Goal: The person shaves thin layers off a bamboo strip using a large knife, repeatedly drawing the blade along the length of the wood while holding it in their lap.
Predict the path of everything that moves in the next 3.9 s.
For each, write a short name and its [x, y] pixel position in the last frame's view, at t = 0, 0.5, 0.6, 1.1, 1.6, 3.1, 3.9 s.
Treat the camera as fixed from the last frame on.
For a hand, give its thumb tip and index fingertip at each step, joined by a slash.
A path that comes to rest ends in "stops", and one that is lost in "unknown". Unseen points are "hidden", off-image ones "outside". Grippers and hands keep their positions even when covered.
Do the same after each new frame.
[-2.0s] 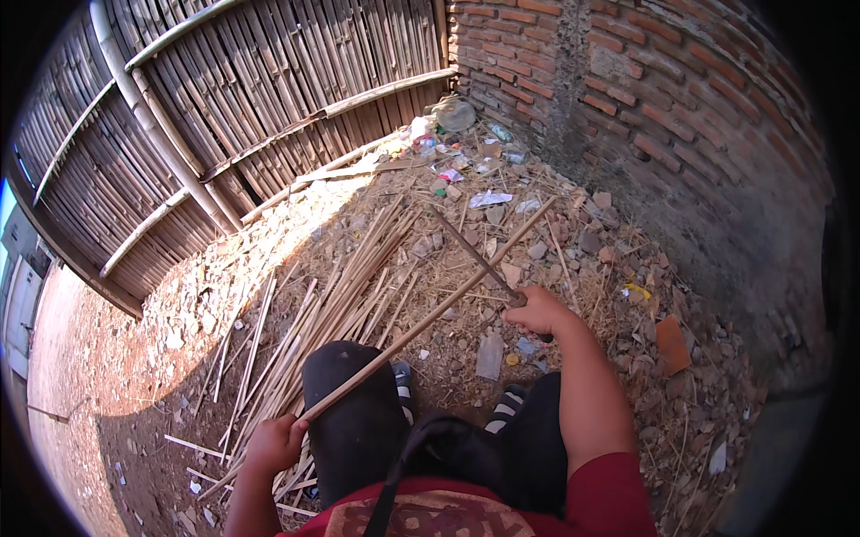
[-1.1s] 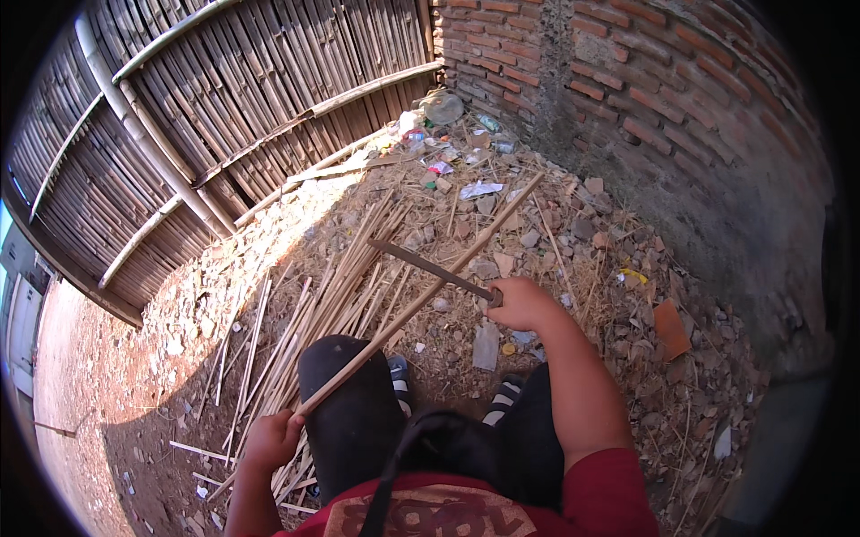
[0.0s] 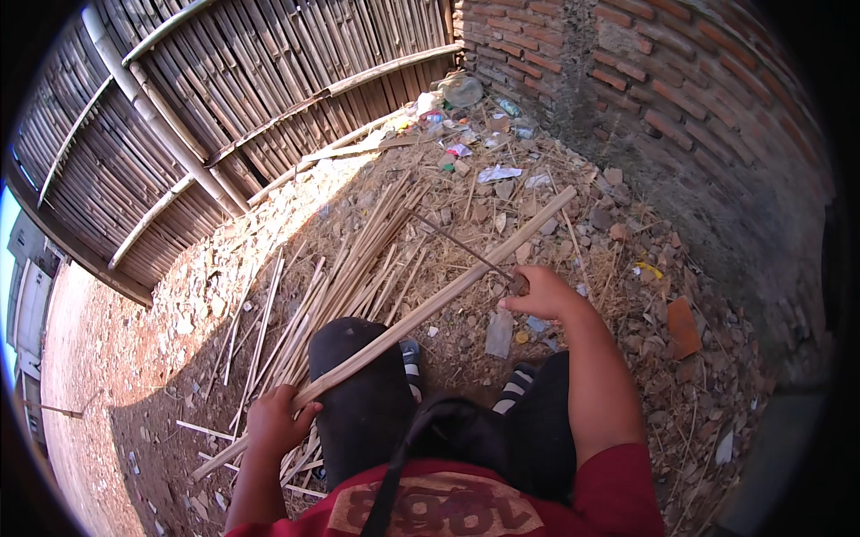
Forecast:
long bamboo strip: [390, 337] [399, 341] [414, 331] [424, 324] [410, 329] [404, 297] [409, 316]
large knife: [477, 256] [446, 274] [434, 294] [426, 308] [490, 243] [456, 249] [437, 274]
left hand: [317, 412]/[290, 403] [302, 436]/[278, 442] [317, 430]/[293, 437] [324, 418]/[303, 428] [325, 414]/[303, 423] [324, 408]/[311, 421] [323, 413]/[304, 418]
right hand: [504, 300]/[518, 287] [495, 314]/[503, 298] [488, 325]/[496, 309] [483, 328]/[485, 312] [511, 291]/[510, 280] [492, 301]/[491, 292] [486, 315]/[488, 301]

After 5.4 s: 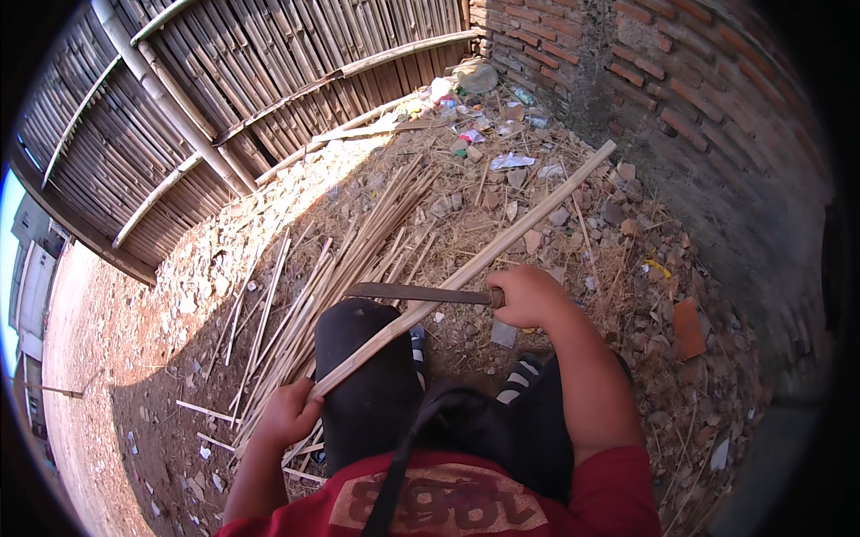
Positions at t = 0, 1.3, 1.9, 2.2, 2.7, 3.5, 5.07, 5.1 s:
long bamboo strip: [437, 297] [422, 313] [425, 301] [437, 296] [440, 284] [434, 286] [430, 291] [430, 291]
large knife: [441, 294] [433, 283] [472, 247] [445, 281] [487, 236] [448, 280] [482, 234] [480, 239]
right hand: [506, 310]/[501, 292] [485, 321]/[485, 311] [501, 303]/[499, 290] [500, 313]/[494, 294] [510, 295]/[512, 283] [489, 314]/[493, 302] [518, 288]/[519, 283] [511, 293]/[513, 287]

